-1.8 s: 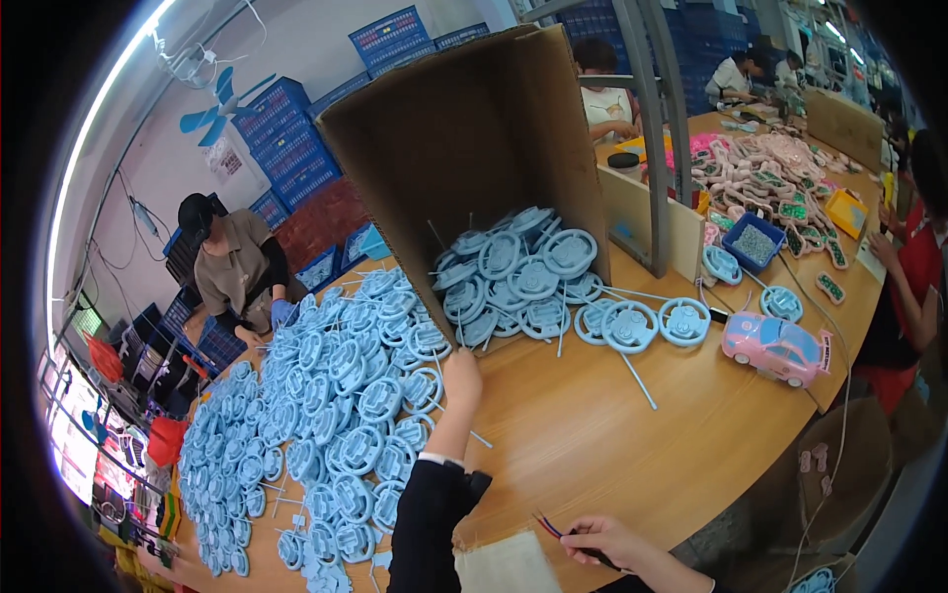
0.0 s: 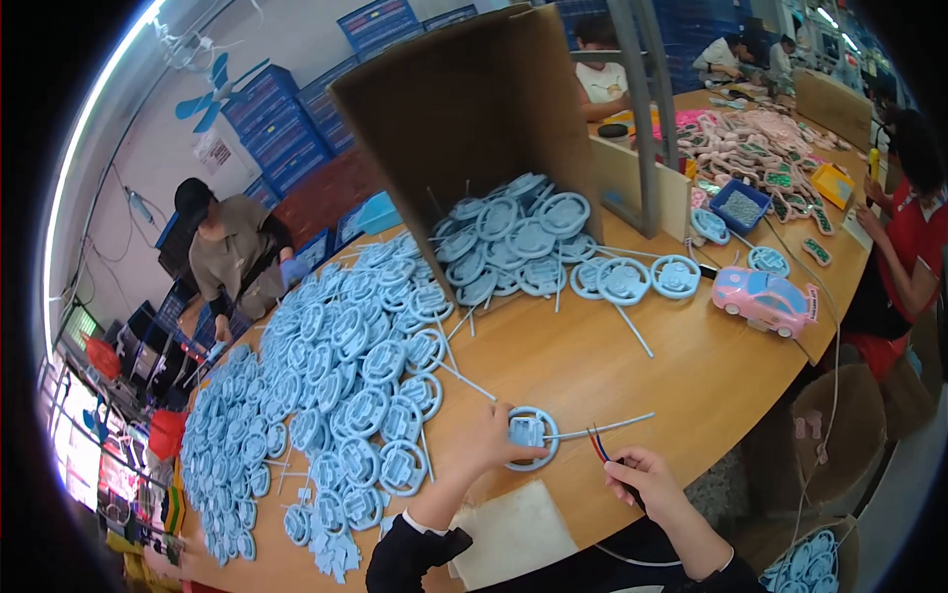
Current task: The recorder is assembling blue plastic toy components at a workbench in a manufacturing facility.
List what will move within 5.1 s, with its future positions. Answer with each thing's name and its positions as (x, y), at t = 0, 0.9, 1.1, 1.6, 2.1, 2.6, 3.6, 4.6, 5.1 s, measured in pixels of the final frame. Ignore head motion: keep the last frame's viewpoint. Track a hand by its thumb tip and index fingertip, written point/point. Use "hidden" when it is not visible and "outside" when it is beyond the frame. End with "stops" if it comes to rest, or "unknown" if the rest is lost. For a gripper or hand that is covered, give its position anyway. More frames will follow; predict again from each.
test cable with red and blue probes: (609, 466) (529, 489) (527, 492) (534, 508) (592, 498) (605, 501) (530, 506) (515, 409) hidden
blue steering-wheel remote: (527, 437) (538, 447) (537, 446) (540, 456) (541, 457) (538, 456) (339, 404) hidden hidden
blue steering-wheel remote: (624, 280) (624, 280) (624, 280) (624, 280) (624, 280) (624, 280) (624, 280) (580, 326) (549, 342)
blue steering-wheel remote: (674, 276) (674, 276) (674, 276) (674, 276) (674, 276) (674, 276) (674, 276) (643, 321) (618, 353)
left hand: (538, 447)/(509, 411) (541, 463)/(528, 430) (540, 462)/(529, 432) (542, 467)/(532, 440) (537, 472)/(521, 438) (519, 460)/(522, 440) (323, 411)/(328, 404) (548, 443)/(541, 415) (581, 374)/(556, 334)
right hand: (611, 466)/(608, 467) (558, 480)/(571, 477) (560, 479)/(573, 474) (553, 486)/(565, 469) (545, 484)/(544, 464) (544, 487)/(546, 463) (520, 490)/(527, 496) (603, 352)/(621, 316) (610, 281)/(635, 269)

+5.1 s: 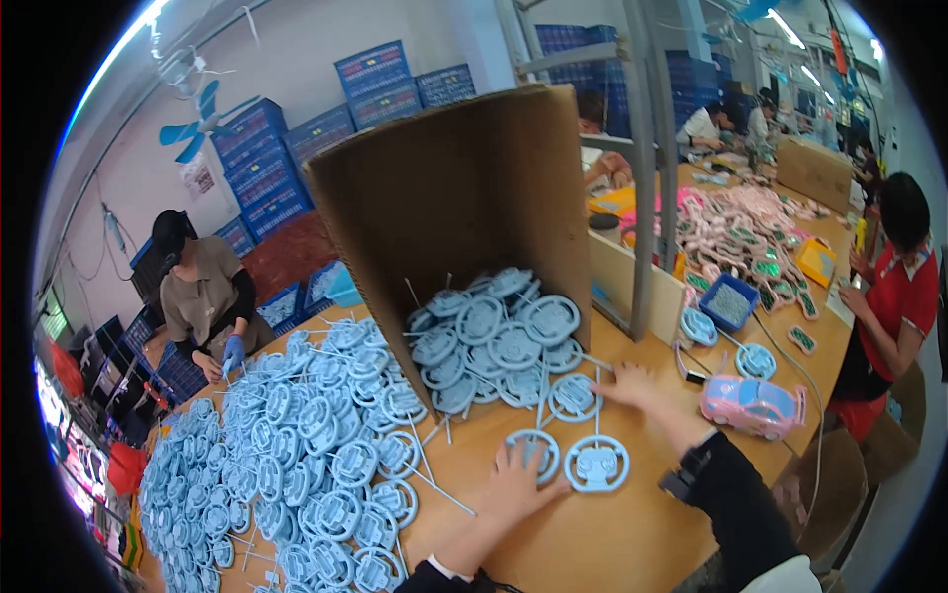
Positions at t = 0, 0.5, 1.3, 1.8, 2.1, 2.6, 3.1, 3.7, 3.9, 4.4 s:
large cardboard box: (456, 237) (456, 237) (500, 262) (500, 316) (515, 327) (519, 300) (517, 223) (533, 233) (538, 222) (521, 241)
blue steering-wheel remote: (532, 455) outside stops
left hand: (565, 487)/(540, 447) (568, 413)/(546, 356) (568, 422)/(552, 377) unknown
right hand: (595, 387)/(620, 371) (498, 137)/(489, 82) (716, 317)/(704, 284) (696, 421)/(694, 385) (739, 456)/(732, 421) (721, 525)/(721, 498) (710, 517)/(693, 481) (694, 537)/(689, 497) (676, 566)/(678, 527) (674, 543)/(676, 506)

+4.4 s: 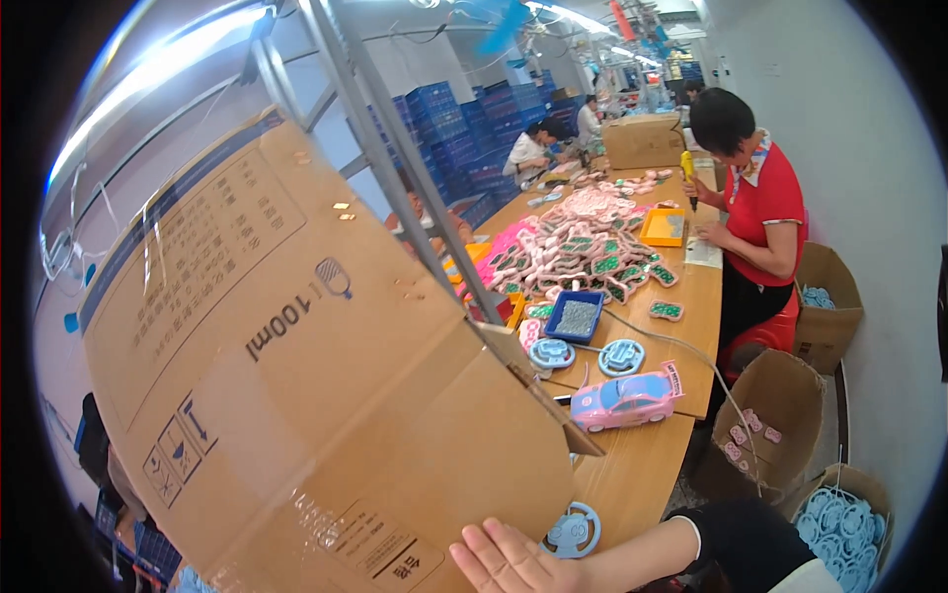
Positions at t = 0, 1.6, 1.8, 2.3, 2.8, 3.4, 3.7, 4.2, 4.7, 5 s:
large cardboard box: (311, 385) (307, 342) (304, 341) (312, 340) (314, 344) (296, 347) (320, 345) (336, 357) (332, 346) (315, 329)
heap of blue steering-wheel remotes: hidden (473, 486) (476, 484) (501, 496) (520, 499) (504, 516) (489, 509) stops
right hand: (492, 576)/(470, 550) (373, 400)/(342, 366) (371, 409)/(339, 375) (372, 401)/(343, 370) (379, 416)/(345, 386) (370, 393)/(333, 363) (343, 356)/(318, 331) (372, 325)/(387, 285) (428, 373)/(431, 366) (396, 340)/(399, 338)

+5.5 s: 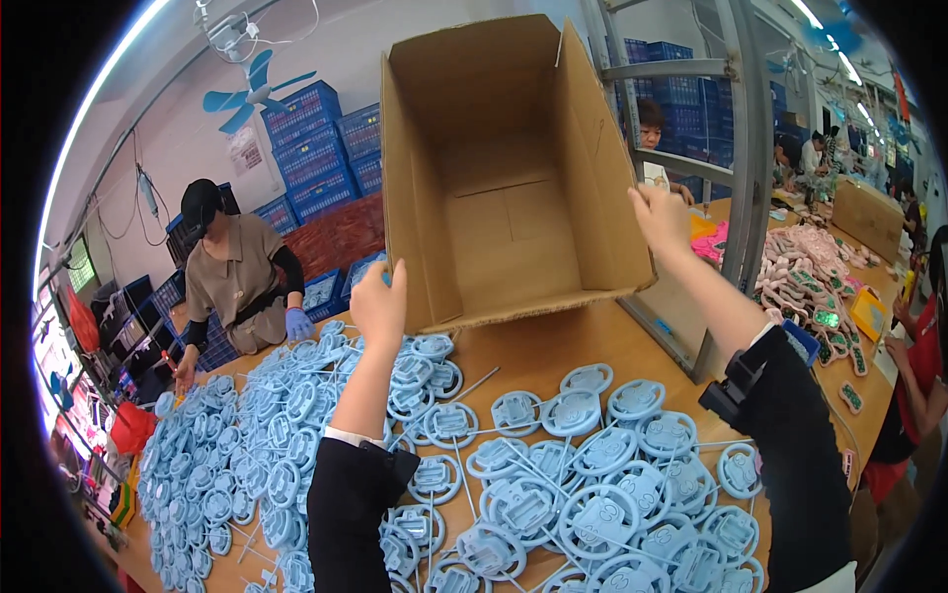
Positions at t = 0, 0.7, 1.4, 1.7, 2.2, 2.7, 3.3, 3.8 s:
large cardboard box: (507, 185) (496, 191) (522, 279) stops
left hand: (400, 265)/(390, 276) (405, 236)/(398, 226) (480, 547)/(464, 515) (547, 563)/(498, 523) outside outside outside outside
right hand: (628, 195)/(638, 200) (593, 201)/(603, 193) (610, 319)/(625, 271) (710, 589)/(718, 522) outside outside outside outside

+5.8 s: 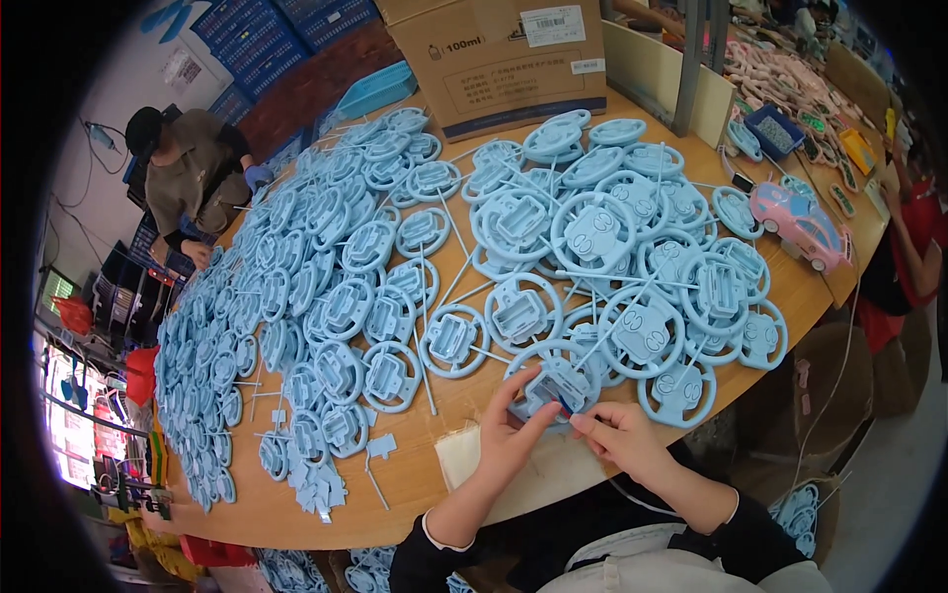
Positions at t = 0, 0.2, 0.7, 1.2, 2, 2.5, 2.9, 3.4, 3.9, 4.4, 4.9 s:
test cable with red and blue probes: (579, 420) (578, 418) (578, 426) (571, 428) (569, 425) (575, 424) (626, 414) (759, 403) (717, 394) (599, 421) (603, 425)
blue steering-wheel remote: (552, 385) (552, 385) (553, 389) (547, 389) (548, 392) (410, 334) hidden hidden hidden hidden hidden
blue steering-wheel remote: (736, 211) (736, 211) (736, 211) (736, 211) (736, 211) (736, 211) (736, 211) (725, 209) (630, 90) (535, 384) (554, 381)
left hand: (557, 410)/(537, 370) (556, 410)/(537, 370) (558, 412)/(539, 373) (524, 402)/(512, 366) (527, 401)/(525, 371) (383, 344)/(378, 325) (473, 225)/(465, 211) (710, 225)/(718, 213) (630, 129)/(624, 113) (571, 420)/(535, 374) (521, 411)/(535, 389)
right hand: (575, 420)/(578, 439) (578, 420)/(582, 437) (572, 422)/(587, 407) (560, 425)/(557, 405) (562, 423)/(559, 402) (569, 431)/(568, 418) (630, 424)/(627, 422) (762, 404)/(757, 404) (726, 396)/(719, 395) (606, 429)/(603, 424) (608, 433)/(610, 427)

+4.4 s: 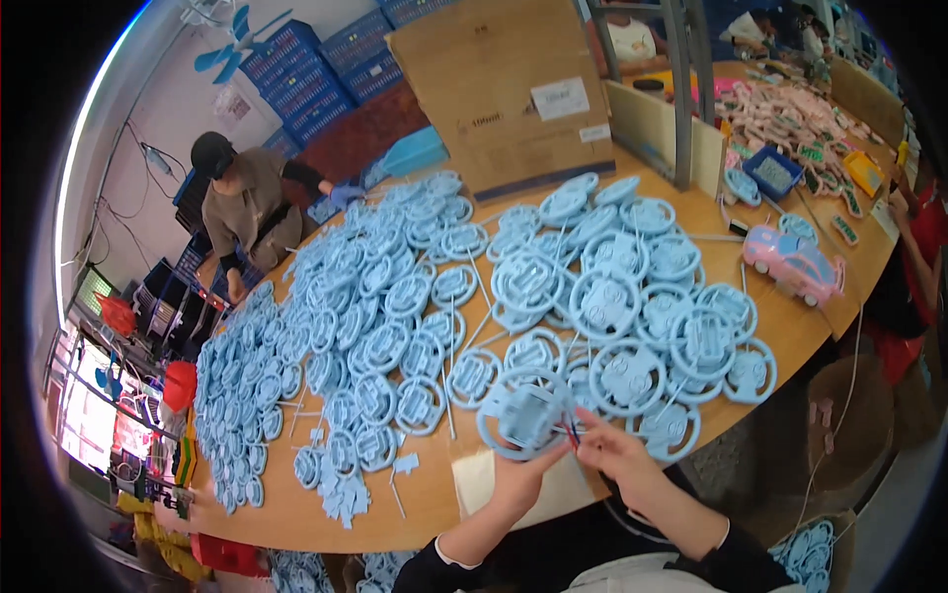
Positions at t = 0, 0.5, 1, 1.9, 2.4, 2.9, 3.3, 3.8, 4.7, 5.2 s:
test cable with red and blue probes: (579, 446) (582, 450) (576, 455) (567, 460) (551, 459) (551, 457) (547, 461) (542, 459) (570, 459) (596, 445)
blue steering-wheel remote: (526, 414) (540, 412) (563, 414) (554, 427) (550, 432) (552, 431) (549, 435) (539, 431) hidden hidden
blue steering-wheel remote: (474, 377) (474, 377) (474, 377) (474, 377) (474, 377) (474, 377) (474, 377) (474, 377) (480, 398) (480, 466)
left hand: (557, 446)/(530, 408) (516, 437)/(530, 420) (536, 441)/(537, 419) (538, 440)/(538, 414) (518, 443)/(527, 412) (526, 442)/(530, 413) (525, 436)/(533, 414) (517, 430)/(521, 411) (498, 433)/(485, 381) (497, 470)/(475, 431)
right hand: (585, 454)/(583, 450) (586, 456)/(588, 452) (577, 458)/(603, 430) (567, 463)/(579, 441) (552, 467)/(555, 432) (550, 464)/(555, 435) (546, 468)/(552, 442) (544, 465)/(547, 440) (590, 479)/(594, 466) (608, 458)/(605, 445)

